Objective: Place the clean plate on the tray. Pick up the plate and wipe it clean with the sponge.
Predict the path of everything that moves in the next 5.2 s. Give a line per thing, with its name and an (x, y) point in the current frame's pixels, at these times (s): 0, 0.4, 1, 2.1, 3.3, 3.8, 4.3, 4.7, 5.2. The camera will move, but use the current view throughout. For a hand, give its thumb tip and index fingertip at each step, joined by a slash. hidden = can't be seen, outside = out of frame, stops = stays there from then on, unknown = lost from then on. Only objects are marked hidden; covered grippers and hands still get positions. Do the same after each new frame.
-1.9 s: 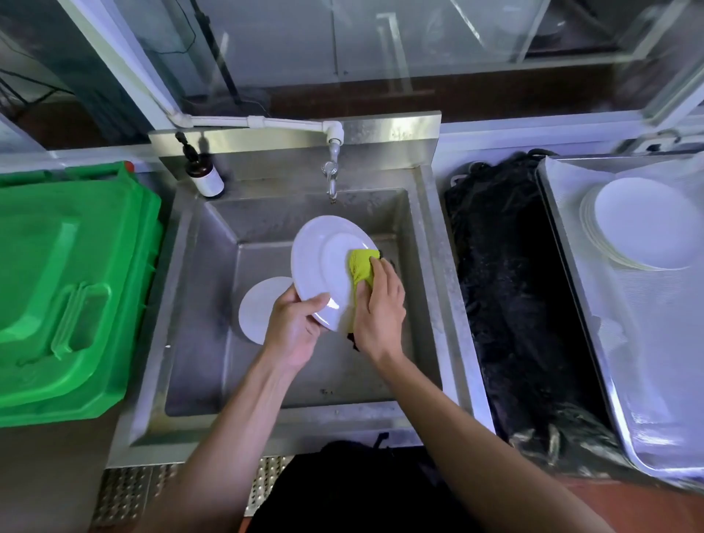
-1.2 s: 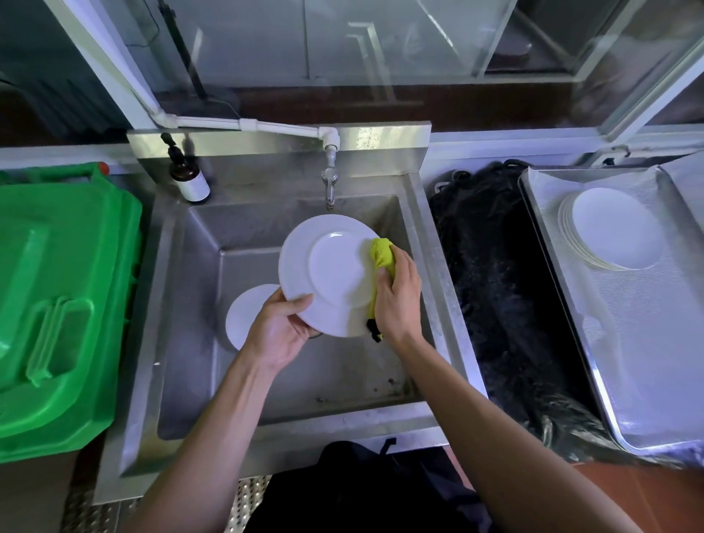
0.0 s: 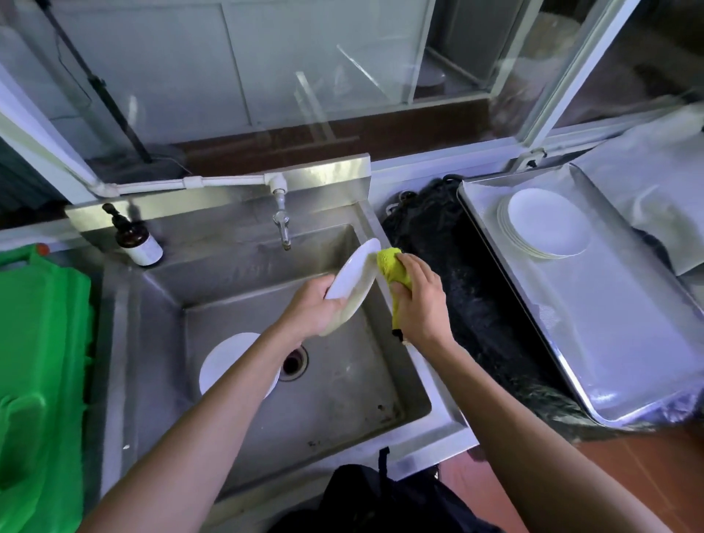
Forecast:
yellow and gray sponge cloth: (394, 275) (521, 274) (609, 290) (600, 287) (519, 260) (356, 293) (265, 325) (252, 348) (259, 354)
white plate: (352, 286) (475, 254) (557, 232) (552, 221) (539, 221) stops
left hand: (344, 299)/(346, 299) (448, 270)/(465, 266) (542, 253)/(572, 239) (528, 259)/(560, 235) (464, 291)/(464, 282) (322, 338)/(325, 328) (232, 379)/(228, 369) (219, 396)/(205, 392) (218, 400)/(210, 396)
right hand: (397, 284)/(400, 255) (524, 284)/(531, 256) (612, 301)/(618, 279) (603, 298)/(606, 279) (524, 277)/(522, 251) (366, 305)/(354, 280) (275, 335)/(264, 317) (263, 352)/(252, 339) (268, 359)/(258, 346)

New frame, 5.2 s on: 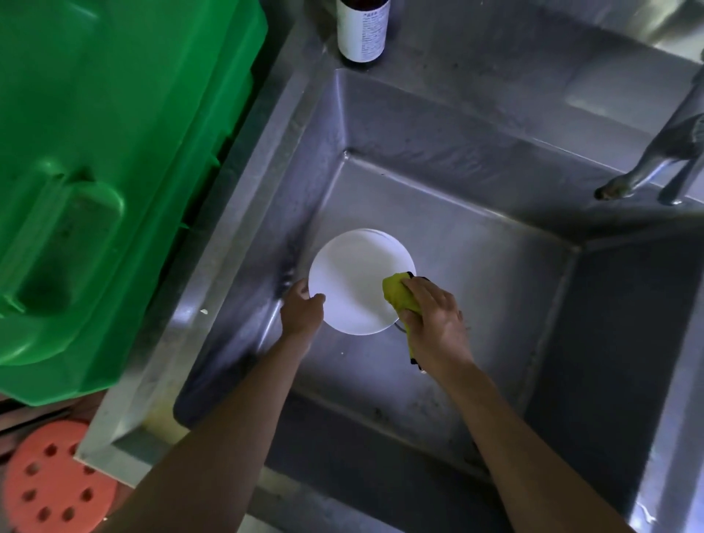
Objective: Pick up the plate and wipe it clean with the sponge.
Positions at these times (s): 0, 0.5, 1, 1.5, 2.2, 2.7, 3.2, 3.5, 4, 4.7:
yellow and gray sponge cloth: (400, 296) (405, 303) (419, 315) (469, 352) (607, 518) (699, 508) outside outside outside (575, 422)
white plate: (361, 281) (363, 285) (367, 283) (442, 344) (604, 502) outside outside outside outside outside
left hand: (321, 298)/(315, 282) (331, 305)/(323, 291) (349, 310)/(342, 281) (407, 376)/(417, 337) outside/(556, 492) outside outside outside outside outside
right hand: (407, 312)/(406, 283) (410, 319)/(412, 288) (425, 334)/(427, 298) (476, 380)/(474, 325) outside/(576, 499) outside/(677, 467) outside outside/(684, 528) outside/(619, 525) (538, 463)/(554, 374)

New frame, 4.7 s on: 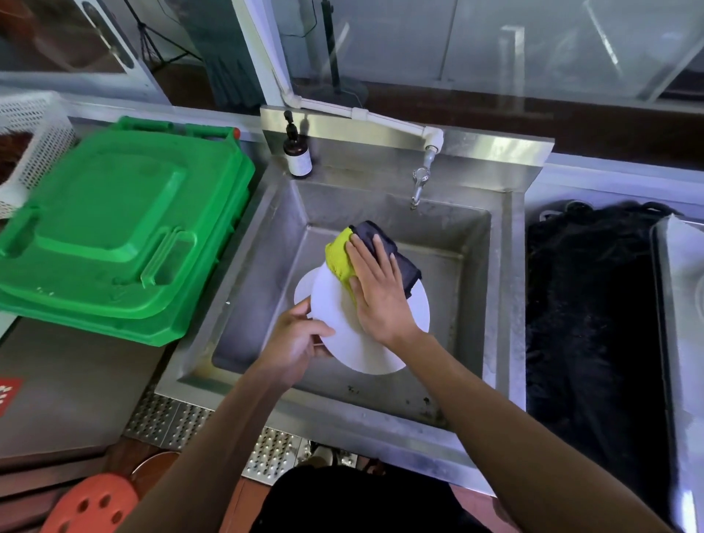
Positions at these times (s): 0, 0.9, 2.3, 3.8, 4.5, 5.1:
yellow and gray sponge cloth: (363, 257) (344, 221) (362, 262) (368, 257) (365, 261) (357, 273)
white plate: (370, 314) (345, 278) (322, 248) (317, 260) (329, 262) (327, 261)
left hand: (334, 334)/(343, 303) (307, 290)/(324, 269) (295, 287)/(300, 260) (282, 264)/(303, 242) (295, 267)/(314, 237) (304, 252)/(313, 255)
right hand: (355, 274)/(352, 243) (338, 237)/(341, 209) (351, 273)/(375, 252) (359, 262)/(375, 229) (371, 266)/(372, 246) (369, 287)/(359, 259)

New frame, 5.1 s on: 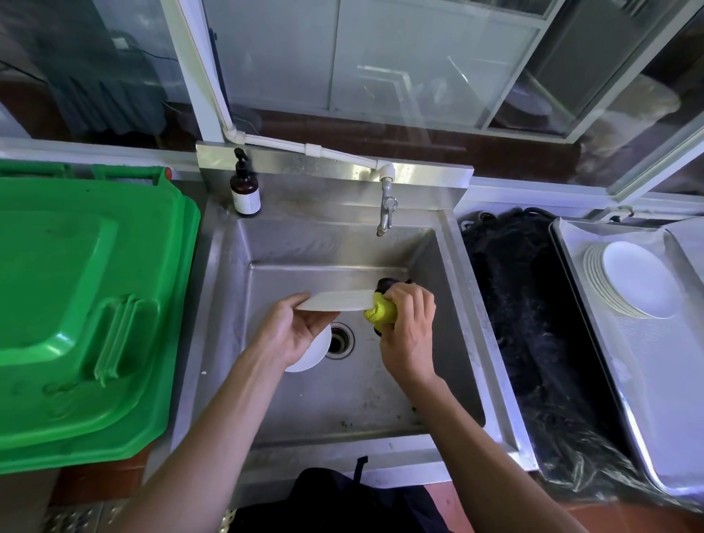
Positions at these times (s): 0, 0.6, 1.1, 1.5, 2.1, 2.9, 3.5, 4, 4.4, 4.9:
yellow and gray sponge cloth: (383, 308) (372, 312) (353, 308) (348, 310) (370, 302) (369, 270) (336, 282) (350, 266) (370, 279) (361, 298)
white plate: (340, 301) (320, 301) (334, 298) (341, 290) (339, 284) (347, 303) (356, 323) (350, 319) (349, 313) (333, 293)
left hand: (313, 296)/(324, 298) (302, 304)/(304, 291) (324, 308)/(326, 292) (323, 300)/(328, 285) (321, 301)/(329, 286) (329, 325)/(334, 306) (336, 330)/(345, 315) (335, 327)/(344, 309) (332, 329)/(339, 311) (318, 309)/(323, 291)
right hand: (393, 318)/(388, 293) (375, 325)/(373, 286) (358, 318)/(358, 290) (350, 327)/(353, 298) (375, 306)/(384, 280) (376, 270)/(377, 243) (331, 304)/(323, 276) (356, 277)/(356, 250) (374, 283)/(383, 261) (364, 304)/(377, 283)

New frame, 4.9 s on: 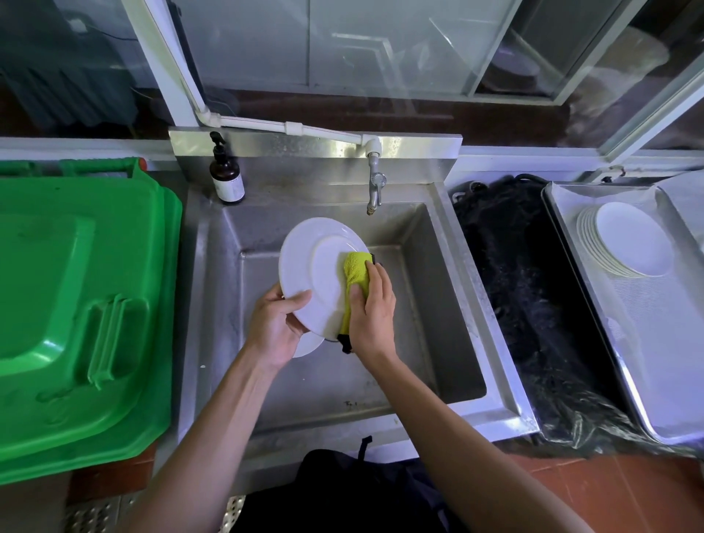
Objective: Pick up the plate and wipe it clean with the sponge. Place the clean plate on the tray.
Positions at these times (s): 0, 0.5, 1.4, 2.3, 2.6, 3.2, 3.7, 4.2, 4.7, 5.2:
yellow and gray sponge cloth: (355, 280) (371, 269) (410, 273) (646, 279) outside outside outside outside (669, 316) (463, 286)
white plate: (326, 277) (331, 289) (378, 271) (556, 253) (633, 279) (665, 329) (643, 333) stops
left hand: (312, 294)/(316, 275) (312, 310)/(314, 291) (373, 281)/(380, 278) (557, 272)/(592, 265) (636, 297)/(670, 295) (669, 349)/(697, 358) (630, 356)/(653, 359) (640, 361)/(636, 362) (597, 340)/(600, 332) (415, 326)/(422, 318)
right hand: (358, 286)/(370, 263) (374, 266)/(381, 245) (413, 279)/(419, 254) (649, 301)/(658, 272) outside outside outside outside (666, 336)/(676, 310) (466, 307)/(463, 279)

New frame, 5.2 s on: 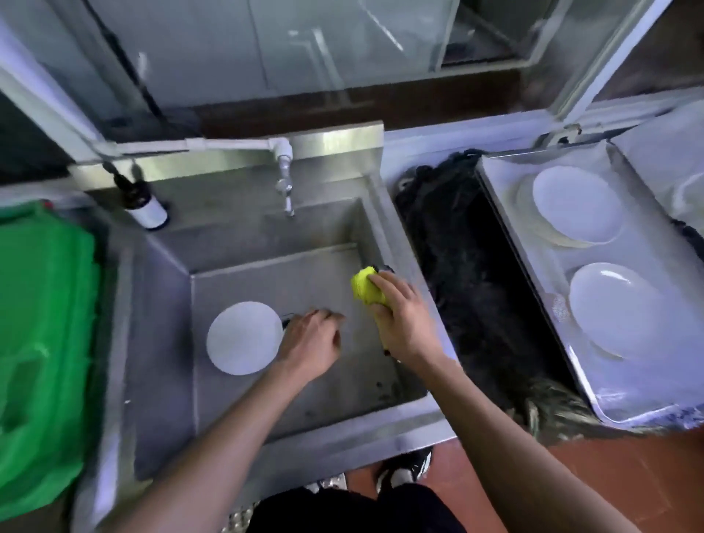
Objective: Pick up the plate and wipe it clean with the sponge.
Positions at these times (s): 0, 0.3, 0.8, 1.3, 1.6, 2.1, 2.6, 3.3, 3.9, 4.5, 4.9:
yellow and gray sponge cloth: (371, 287) (276, 306) (240, 322) (242, 331) (246, 329) (254, 327) (260, 329) (253, 323) (231, 319) (216, 273) (261, 275)
white plate: (244, 337) (244, 337) (244, 337) (244, 337) (244, 337) (250, 339) (259, 337) (264, 333) (255, 315) (257, 327) (246, 314)
left hand: (331, 334)/(342, 323) (247, 348)/(257, 332) (210, 363)/(205, 347) (221, 366)/(213, 353) (222, 363)/(217, 352) (226, 358)/(221, 354) (244, 356)/(238, 346) (236, 362)/(238, 340) (210, 358)/(218, 329) (203, 359)/(215, 330) (204, 360)/(209, 330)
right hand: (375, 308)/(371, 279) (284, 320)/(277, 295) (249, 330)/(239, 312) (251, 336)/(242, 324) (254, 335)/(247, 322) (260, 332)/(254, 318) (267, 334)/(261, 319) (258, 336)/(249, 311) (231, 346)/(220, 315) (210, 296)/(205, 265) (262, 293)/(265, 266)

